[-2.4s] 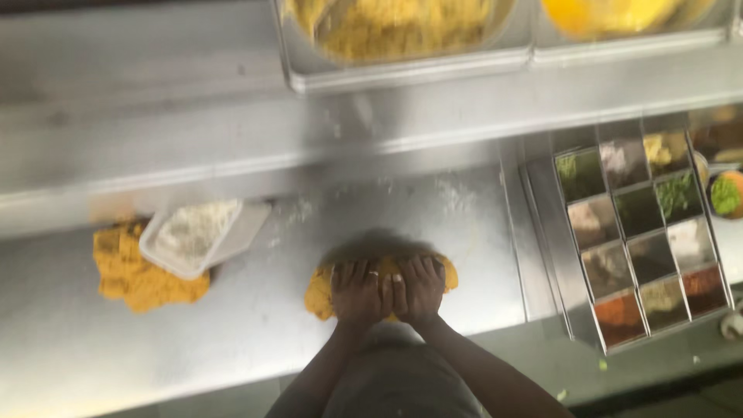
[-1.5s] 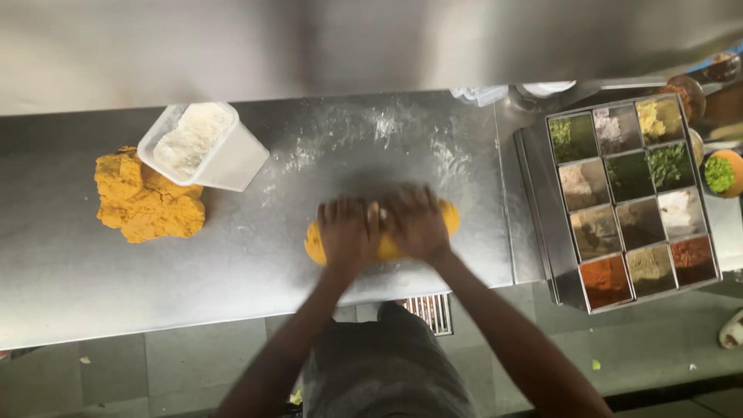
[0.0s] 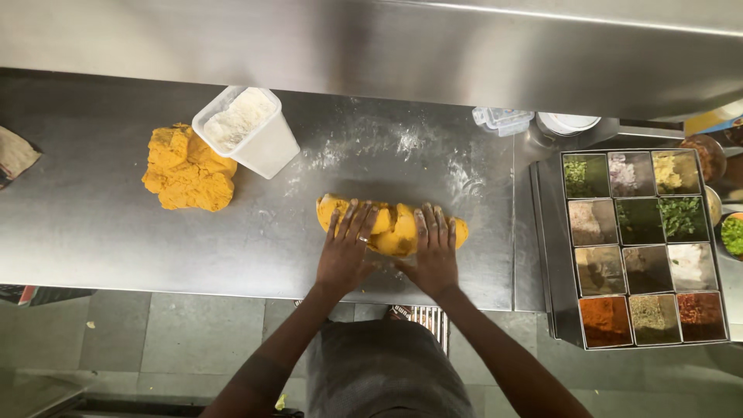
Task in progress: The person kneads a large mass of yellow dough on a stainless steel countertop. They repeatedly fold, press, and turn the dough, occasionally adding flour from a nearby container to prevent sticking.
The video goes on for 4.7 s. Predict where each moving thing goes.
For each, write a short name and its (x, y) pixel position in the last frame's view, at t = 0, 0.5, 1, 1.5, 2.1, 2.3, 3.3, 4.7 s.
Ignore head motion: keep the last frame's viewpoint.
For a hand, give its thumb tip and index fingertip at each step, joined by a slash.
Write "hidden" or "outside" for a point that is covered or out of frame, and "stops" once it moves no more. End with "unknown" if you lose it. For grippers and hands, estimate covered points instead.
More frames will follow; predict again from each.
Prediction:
yellow kneading dough: (392, 228) (396, 205) (397, 201) (403, 201) (405, 201) (405, 201) (405, 201) (422, 175)
left hand: (386, 265)/(374, 206) (382, 231)/(381, 169) (359, 198)/(355, 168) (369, 195)/(356, 165) (325, 243)/(318, 215) (294, 242)/(293, 226) (292, 249)/(295, 240) (407, 175)/(416, 137)
right hand: (391, 262)/(423, 210) (406, 231)/(420, 180) (379, 269)/(415, 221) (384, 263)/(422, 218) (252, 129)/(234, 115) (260, 140)/(243, 126) (376, 168)/(380, 161) (408, 220)/(408, 213)

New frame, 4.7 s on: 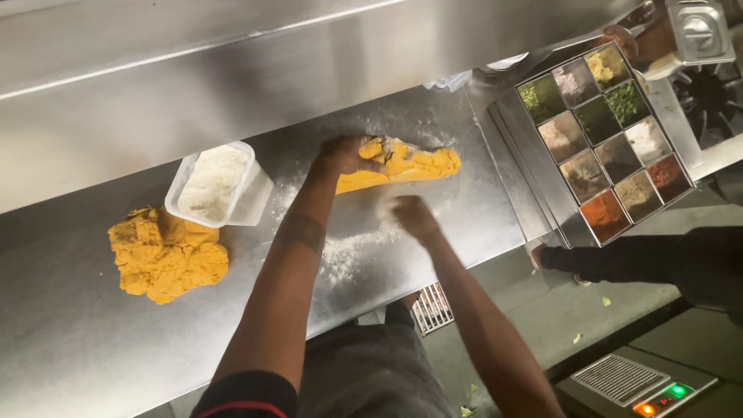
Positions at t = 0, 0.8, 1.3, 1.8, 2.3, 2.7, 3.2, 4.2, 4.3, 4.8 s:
yellow kneading dough: (392, 164) (394, 163) (386, 185) (391, 217) (372, 160) (364, 144) (380, 175) (382, 213) (388, 208) (400, 202)
left hand: (383, 172)/(371, 132) (386, 174)/(372, 135) (394, 212)/(380, 167) (401, 226)/(374, 198) (366, 118)/(345, 109) (345, 92)/(331, 104) (384, 156)/(358, 142) (419, 233)/(407, 183) (417, 220)/(411, 176) (423, 219)/(409, 178)
right hand: (397, 210)/(393, 203) (348, 249)/(354, 235) (445, 190)/(458, 173) (428, 229)/(440, 205) (387, 128)/(396, 108) (379, 87)/(386, 82) (398, 168)/(402, 144) (445, 173)/(452, 181) (445, 166)/(455, 175) (448, 121)/(462, 126)

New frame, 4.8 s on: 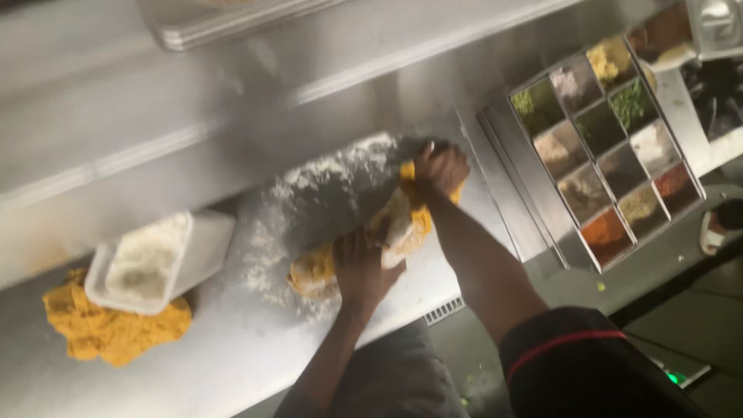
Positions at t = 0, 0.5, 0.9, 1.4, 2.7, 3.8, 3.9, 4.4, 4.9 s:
yellow kneading dough: (377, 236) (370, 256) (379, 234) (371, 252) (370, 249) (371, 257) (362, 259) (380, 231) (376, 252)
left hand: (401, 264)/(382, 223) (404, 275)/(387, 227) (400, 253)/(379, 233) (403, 272)/(383, 225) (396, 282)/(374, 218) (391, 288)/(372, 241) (398, 274)/(368, 235) (397, 262)/(366, 210) (388, 288)/(371, 228)
right hand: (425, 140)/(441, 143) (434, 229)/(444, 229) (438, 159)/(458, 159) (423, 209)/(425, 202) (426, 217)/(446, 220) (399, 208)/(405, 202) (395, 216)/(405, 207) (400, 131)/(413, 131) (411, 212)/(435, 198)

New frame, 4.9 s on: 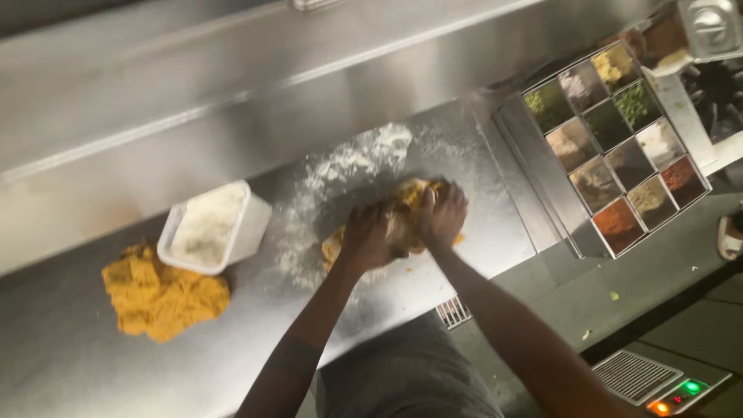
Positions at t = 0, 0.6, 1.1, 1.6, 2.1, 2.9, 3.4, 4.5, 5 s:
yellow kneading dough: (396, 225) (404, 216) (382, 225) (400, 208) (387, 213) (394, 199) (397, 188) (400, 188) (397, 203)
left hand: (407, 257)/(392, 200) (402, 241)/(391, 191) (393, 250)/(361, 215) (399, 234)/(358, 201) (389, 237)/(353, 212) (396, 229)/(359, 204) (394, 218)/(359, 201) (372, 213)/(368, 194) (368, 231)/(358, 209)
right hand: (427, 189)/(449, 178) (432, 134)/(437, 145) (384, 186)/(401, 167) (382, 117)/(391, 100) (433, 188)/(452, 189) (424, 197)/(439, 178) (446, 138)/(454, 147) (435, 122)/(445, 145) (406, 198)/(444, 197)

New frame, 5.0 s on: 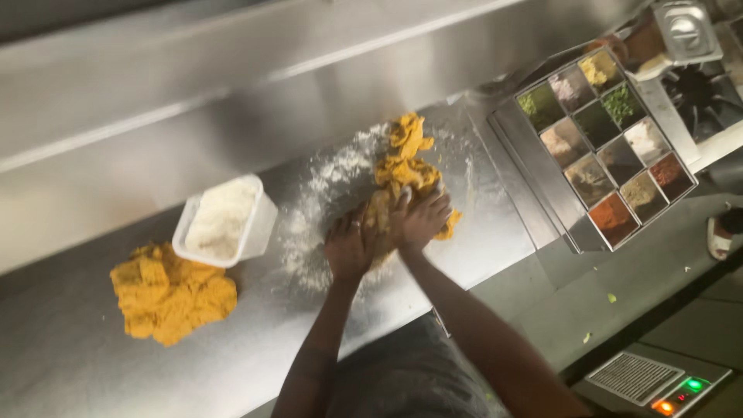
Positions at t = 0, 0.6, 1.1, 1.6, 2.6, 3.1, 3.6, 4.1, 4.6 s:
yellow kneading dough: (399, 195) (400, 179) (404, 202) (394, 184) (382, 194) (387, 203) (389, 196) (388, 205) (380, 203)
left hand: (372, 221)/(361, 200) (374, 212)/(360, 197) (372, 222)/(358, 203) (372, 215)/(361, 193) (365, 240)/(338, 205) (369, 261)/(368, 236) (371, 260)/(357, 241) (367, 248)/(339, 217) (365, 241)/(331, 214)
right hand: (408, 190)/(445, 189) (422, 117)/(444, 124) (434, 191)/(436, 184) (427, 131)/(444, 138) (410, 170)/(406, 152) (368, 192)/(372, 148) (406, 149)/(412, 139) (426, 190)/(397, 165) (406, 186)/(387, 158)

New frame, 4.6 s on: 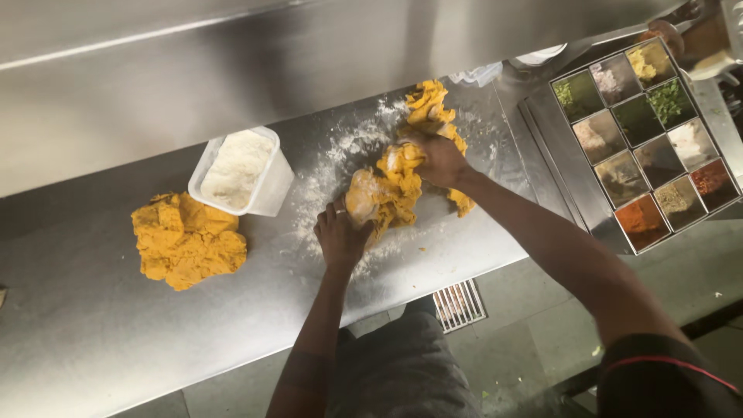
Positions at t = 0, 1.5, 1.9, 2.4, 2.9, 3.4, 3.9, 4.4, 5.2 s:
yellow kneading dough: (391, 189) (374, 211) (382, 208) (366, 225) (372, 208) (369, 243) (380, 205) (384, 230) (385, 212)
left hand: (372, 225)/(341, 195) (398, 246)/(341, 203) (387, 229)/(339, 203) (373, 249)/(335, 223) (367, 239)/(335, 214) (358, 260)/(346, 219) (361, 243)/(353, 204) (360, 256)/(357, 222) (364, 246)/(342, 213)
right hand: (419, 174)/(403, 144) (398, 187)/(408, 192) (397, 142)/(408, 147) (396, 223)/(402, 211) (399, 140)/(411, 134) (377, 224)/(382, 208) (376, 138)/(388, 144) (371, 209)/(369, 201) (363, 152)/(366, 153)

